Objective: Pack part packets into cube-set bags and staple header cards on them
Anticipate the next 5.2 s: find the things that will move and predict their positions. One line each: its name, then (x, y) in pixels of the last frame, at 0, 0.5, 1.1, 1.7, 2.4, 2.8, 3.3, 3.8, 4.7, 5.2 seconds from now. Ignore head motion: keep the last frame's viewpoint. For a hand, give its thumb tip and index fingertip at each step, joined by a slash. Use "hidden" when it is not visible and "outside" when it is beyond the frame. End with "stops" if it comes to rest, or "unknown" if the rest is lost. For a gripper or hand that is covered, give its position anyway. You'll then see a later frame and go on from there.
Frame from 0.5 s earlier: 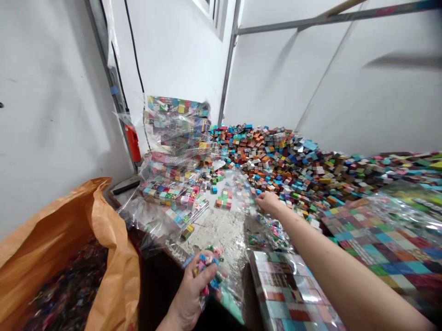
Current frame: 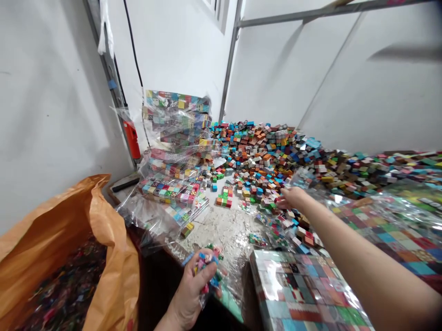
bunch of small colorful part packets: (209, 271) (210, 267) (212, 272) (224, 279) (221, 300) (219, 298) (220, 305) (212, 305) outside hidden
empty clear plastic bag: (280, 191) (313, 196) stops
small clear part packet: hidden hidden hidden hidden (281, 232) (273, 214) (215, 270) hidden hidden hidden
small clear part packet: hidden hidden hidden hidden hidden hidden hidden (267, 228) outside hidden
left hand: (215, 263)/(214, 258) (216, 256)/(215, 251) (222, 259)/(217, 251) (232, 274)/(221, 240) (233, 284)/(221, 255) (230, 279)/(217, 251) (224, 276)/(214, 248) (219, 285)/(211, 256) unknown

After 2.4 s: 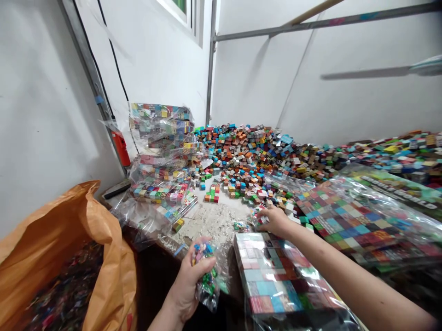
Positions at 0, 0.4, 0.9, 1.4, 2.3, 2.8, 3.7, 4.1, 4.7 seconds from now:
bunch of small colorful part packets: (206, 271) (204, 269) (204, 274) (199, 276) outside hidden hidden outside (275, 327)
colorful cube set in clear bag: (276, 274) (276, 274) (276, 274) (276, 274) (276, 274) (276, 274) (283, 273) (287, 278) (265, 253)
small clear part packet: (259, 216) (247, 199) (200, 248) hidden hidden hidden hidden hidden hidden
small clear part packet: hidden hidden hidden (249, 216) outside outside hidden hidden hidden
left hand: (214, 256)/(206, 239) (211, 253)/(203, 235) (206, 251)/(200, 234) (203, 259)/(198, 241) outside/(262, 329) unknown
right hand: (260, 225)/(257, 217) (246, 203)/(247, 209) (211, 242)/(200, 244) (246, 208)/(247, 205) outside outside outside outside/(341, 327) (315, 325)/(303, 292)

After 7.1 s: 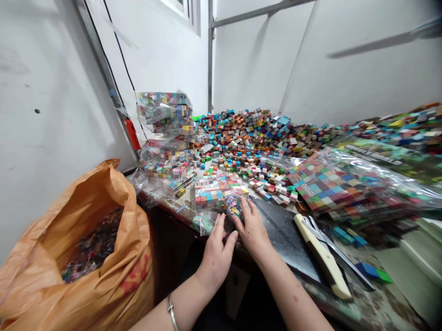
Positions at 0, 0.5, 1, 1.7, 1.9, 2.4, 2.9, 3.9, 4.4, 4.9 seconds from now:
bunch of small colorful part packets: (233, 206) (233, 206) (235, 218) (244, 206) (240, 210) (240, 209) (238, 208) (233, 208) (240, 213) (241, 208)
colorful cube set in clear bag: (218, 190) (217, 190) (212, 198) (213, 193) (212, 193) stops
left hand: (234, 233)/(226, 214) (208, 216)/(211, 219) (229, 236)/(230, 244) (234, 209)/(236, 193) (235, 208)/(239, 193) (235, 210)/(240, 200) (233, 207)/(236, 190) (226, 196)/(233, 186) (236, 213)/(244, 204) (235, 214)/(244, 204)
right hand: (235, 214)/(241, 197) (237, 216)/(240, 198) (245, 222)/(234, 208) (248, 210)/(253, 196) (248, 209)/(248, 198) unknown

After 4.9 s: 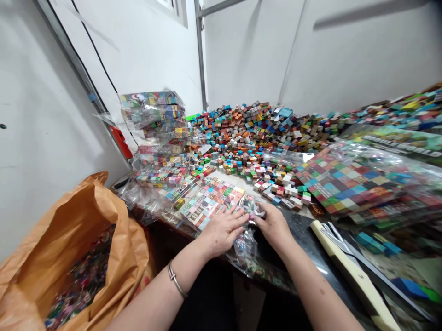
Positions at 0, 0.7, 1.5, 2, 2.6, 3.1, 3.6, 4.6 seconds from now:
left hand: (243, 229)/(252, 216) (249, 222)/(252, 205) (256, 230)/(258, 209) (256, 228)/(254, 201) (253, 221)/(255, 204) (250, 219)/(253, 205) (245, 210)/(250, 202) (254, 230)/(260, 212)
right hand: (252, 214)/(252, 206) (252, 211)/(247, 198) (263, 198)/(261, 201) (263, 221)/(259, 222) (258, 219)/(249, 201) (250, 211)/(250, 200) (246, 242)/(246, 227) (258, 209)/(255, 212)

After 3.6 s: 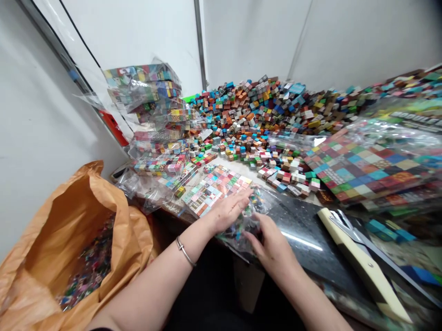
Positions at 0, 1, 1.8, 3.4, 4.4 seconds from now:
bunch of small colorful part packets: (249, 216) (257, 212) (255, 213) (222, 173) (186, 199)
colorful cube set in clear bag: (215, 191) (215, 192) (215, 191) (227, 195) (203, 206)
left hand: (250, 200)/(255, 191) (259, 220)/(266, 201) (258, 221)/(265, 201) (188, 180)/(200, 167) (203, 209)/(181, 178)
right hand: (250, 232)/(251, 216) (264, 198)/(260, 201) (260, 199)/(251, 196) (240, 135)/(252, 145) (187, 193)/(189, 194)

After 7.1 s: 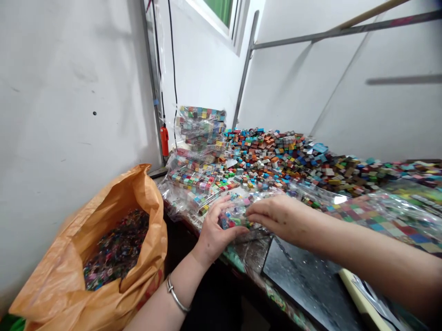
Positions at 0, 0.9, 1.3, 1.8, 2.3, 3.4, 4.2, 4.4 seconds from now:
bunch of small colorful part packets: (237, 215) (249, 214) (251, 211) (248, 215) (256, 206) (248, 210) (237, 213) (235, 212)
colorful cube set in clear bag: (247, 230) (250, 230) (251, 228) (249, 231) (254, 224) (245, 234) (241, 236) (240, 234)
left hand: (249, 232)/(235, 205) (234, 210)/(238, 207) (232, 208)/(237, 202) (232, 208)/(240, 205) (225, 200)/(235, 204) (212, 197)/(221, 200) (206, 199)/(218, 200) (206, 198)/(217, 198)
right hand: (252, 215)/(250, 221) (259, 208)/(252, 186) (267, 206)/(263, 186) (256, 216)/(253, 208) (291, 189)/(298, 161) (285, 213)/(277, 196) (258, 212)/(262, 207) (259, 213)/(266, 210)

